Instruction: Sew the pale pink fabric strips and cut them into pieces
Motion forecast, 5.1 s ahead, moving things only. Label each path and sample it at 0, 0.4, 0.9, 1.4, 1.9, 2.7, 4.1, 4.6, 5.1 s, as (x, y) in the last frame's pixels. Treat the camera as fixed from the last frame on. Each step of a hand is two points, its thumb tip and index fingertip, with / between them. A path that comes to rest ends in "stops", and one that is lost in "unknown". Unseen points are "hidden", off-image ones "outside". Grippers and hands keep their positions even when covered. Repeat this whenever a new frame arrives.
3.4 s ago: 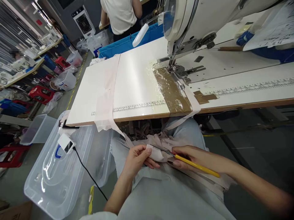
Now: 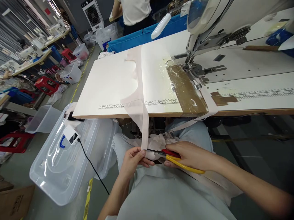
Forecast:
scissors with yellow and red handles: (168, 157) (166, 157) (178, 158) (209, 164) (187, 162) (178, 159) hidden hidden (208, 173)
pale pink fabric strip: (138, 92) (138, 92) (139, 89) (117, 103) (118, 104) (124, 108) (130, 124) (174, 152) (178, 153)
pale pink fabric strip: hidden hidden hidden hidden hidden hidden hidden (133, 70) (128, 91)
left hand: (146, 149)/(146, 154) (146, 149)/(146, 155) (135, 134)/(132, 127) (121, 140)/(121, 143) (156, 153)/(155, 157) (154, 147)/(152, 153) (132, 87)/(132, 89) (127, 89)/(128, 97) (150, 150)/(150, 151)
right hand: (162, 162)/(177, 158) (161, 161)/(175, 157) (170, 160)/(185, 160) (196, 164)/(210, 168) (177, 168)/(190, 168) (171, 167)/(184, 163) unknown

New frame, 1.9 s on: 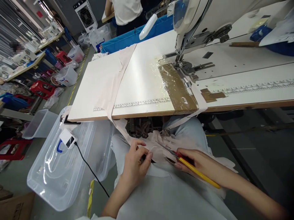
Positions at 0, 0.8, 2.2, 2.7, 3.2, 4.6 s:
scissors with yellow and red handles: (181, 159) (172, 157) hidden hidden (201, 168) (162, 158)
pale pink fabric strip: (112, 105) (118, 109) (125, 125) (168, 150) (172, 150) (151, 145)
pale pink fabric strip: hidden hidden hidden (125, 71) (121, 92) (120, 94)
left hand: (151, 152)/(150, 156) (148, 147)/(147, 152) (125, 87)/(125, 90) (119, 90)/(121, 98) (144, 149)/(145, 150) (140, 151)/(141, 158)
right hand: (171, 165)/(185, 165) (166, 165)/(178, 161) unknown

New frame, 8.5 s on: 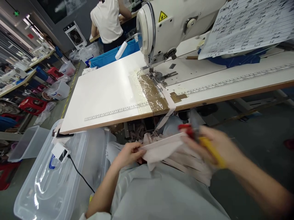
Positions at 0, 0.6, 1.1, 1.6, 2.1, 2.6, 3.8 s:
scissors with yellow and red handles: (198, 136) (184, 143) (172, 149) (147, 140) (153, 146) (163, 152) (160, 151)
pale pink fabric strip: (162, 150) (192, 168) (149, 157) (134, 156) (151, 159) (145, 158) (142, 156)
left hand: (148, 151)/(143, 154) (117, 137)/(118, 135) (143, 152)/(147, 141) (133, 150)/(137, 143) (151, 150)/(152, 149) (137, 147)/(138, 150) (136, 146)/(137, 150)

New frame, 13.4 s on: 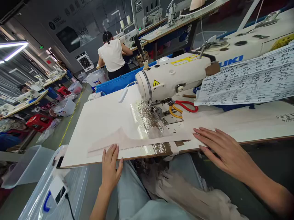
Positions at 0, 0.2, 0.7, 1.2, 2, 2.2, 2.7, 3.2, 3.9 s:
pale pink fabric strip: (168, 139) (164, 139) (170, 153) (140, 174) (128, 177) (129, 179) (128, 184) (133, 183) (131, 176)
left hand: (119, 158)/(119, 146) (125, 158)/(122, 145) (118, 164)/(120, 164) (128, 168)/(127, 174) (125, 166)/(124, 173) (126, 166)/(124, 173) (127, 170)/(128, 176) (131, 171)/(128, 174) (120, 172)/(122, 175)
right hand: (202, 147)/(192, 133) (200, 148)/(191, 133) (211, 151)/(205, 147) (159, 175)/(144, 173) (130, 166)/(134, 169) (131, 164)/(135, 167) (127, 168)/(136, 169) (130, 165)/(138, 167) (137, 168)/(150, 167)

